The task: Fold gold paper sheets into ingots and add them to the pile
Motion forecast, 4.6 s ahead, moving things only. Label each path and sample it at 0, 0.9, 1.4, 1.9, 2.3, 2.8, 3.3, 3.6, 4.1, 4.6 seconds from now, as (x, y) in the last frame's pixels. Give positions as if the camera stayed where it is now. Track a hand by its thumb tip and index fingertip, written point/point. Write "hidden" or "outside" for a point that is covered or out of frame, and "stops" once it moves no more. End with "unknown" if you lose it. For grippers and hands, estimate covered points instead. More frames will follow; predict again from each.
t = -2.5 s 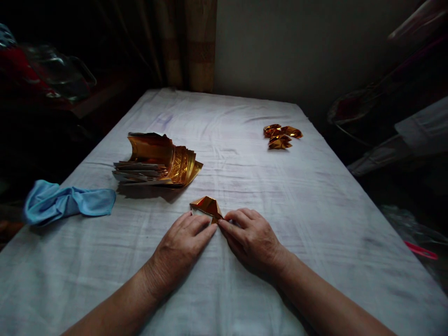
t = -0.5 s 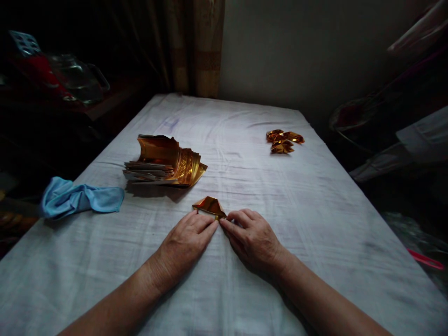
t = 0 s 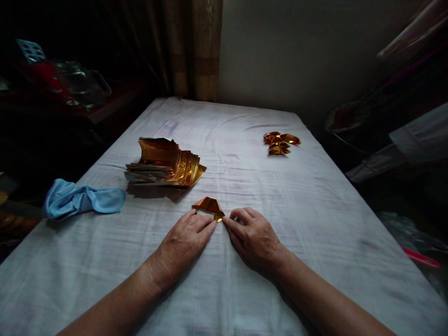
left hand: (207, 230)/(218, 224) (202, 237)/(206, 235) (190, 218)/(202, 207) (197, 211)/(198, 209) (197, 216)/(197, 216) (196, 212)/(196, 217) (194, 220)/(199, 217) (201, 217)/(201, 216) (204, 207)/(197, 211) (202, 212)/(208, 208)
right hand: (228, 228)/(221, 221) (228, 231)/(219, 222) (223, 230)/(215, 223) (219, 225)/(217, 222) (219, 221)/(219, 221) (218, 220)/(219, 221) (218, 217)/(218, 219) (225, 216)/(223, 217) (223, 207)/(225, 213) (214, 219)/(207, 206)

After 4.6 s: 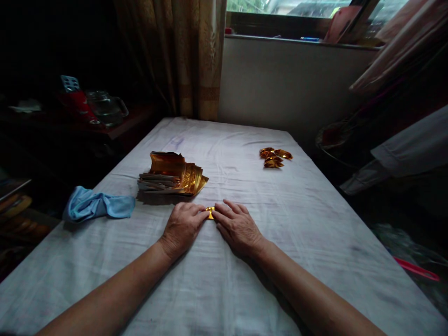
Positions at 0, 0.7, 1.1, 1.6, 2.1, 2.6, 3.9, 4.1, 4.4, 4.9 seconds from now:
left hand: (205, 218)/(210, 214) (202, 218)/(204, 215) (202, 217)/(202, 217) (202, 212)/(199, 217) (203, 211)/(202, 212) (201, 212)/(198, 217) (205, 219)/(203, 212) (204, 219)/(202, 216) (204, 214)/(202, 216) (206, 212)/(204, 210)
right hand: (216, 224)/(210, 212) (221, 229)/(217, 208) (213, 229)/(210, 208) (217, 215)/(213, 207) (224, 210)/(223, 217) (217, 215)/(214, 205) (222, 221)/(219, 211) (225, 218)/(222, 211) (229, 210)/(225, 214) (229, 213)/(222, 212)

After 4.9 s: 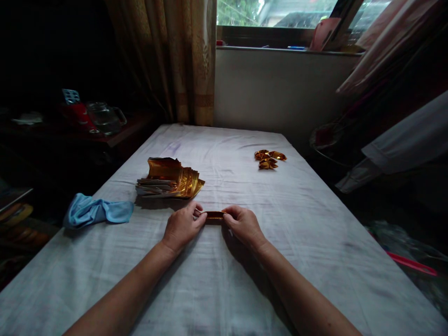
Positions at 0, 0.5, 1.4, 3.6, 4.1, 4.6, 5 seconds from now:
gold paper ingot: (214, 217) (213, 215) (214, 214) (277, 154) stops
left hand: (203, 214)/(201, 213) (203, 212)/(202, 217) (204, 212)/(204, 219) (203, 200)/(201, 213) (203, 200)/(200, 213) (205, 205)/(201, 218) (174, 189)/(172, 176)
right hand: (226, 215)/(219, 215) (225, 214)/(219, 215) (224, 213)/(220, 216) (286, 158)/(287, 158) unknown

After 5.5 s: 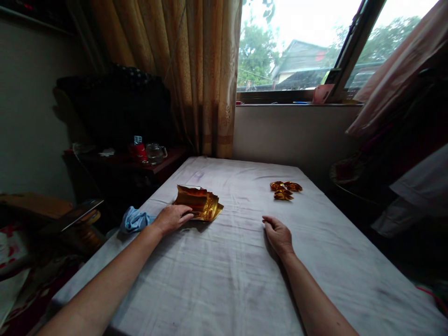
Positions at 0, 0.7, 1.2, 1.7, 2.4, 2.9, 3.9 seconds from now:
gold paper sheet with white back: (193, 201) (202, 202) (246, 242) (245, 245) (245, 245) (246, 244) (249, 246)
left hand: (192, 215)/(193, 212) (204, 211)/(203, 216) (246, 262)/(240, 262) (232, 236)/(235, 246) (235, 238)/(234, 251) (235, 239)/(233, 253) (236, 248)/(236, 254)
right hand: (265, 222)/(261, 217) (264, 226)/(259, 222) (265, 229)/(260, 224) (263, 229)/(255, 229) (260, 234)/(252, 230) (263, 232)/(256, 231) (266, 230)/(260, 230)

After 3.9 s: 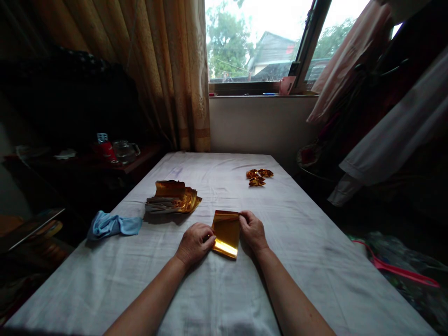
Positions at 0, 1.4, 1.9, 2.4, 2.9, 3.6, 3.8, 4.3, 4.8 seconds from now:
gold paper sheet with white back: (225, 232) (225, 233) (226, 232) (223, 231) (222, 220) (218, 230) (220, 231) (216, 240) (214, 243)
left hand: (213, 236)/(214, 242) (212, 235)/(212, 240) (213, 239)/(213, 219) (207, 228)/(210, 228) (201, 219)/(204, 215) (203, 236)/(213, 228) (205, 239)/(215, 233) (201, 252)/(211, 251) (202, 251)/(204, 224)
right hand: (239, 216)/(236, 217) (237, 216)/(236, 216) (238, 211)/(238, 214) (239, 209)/(239, 212) (241, 214)/(238, 214) (236, 224)/(231, 225) (239, 224)/(234, 225) (239, 246)/(233, 247) (226, 235)/(225, 238)

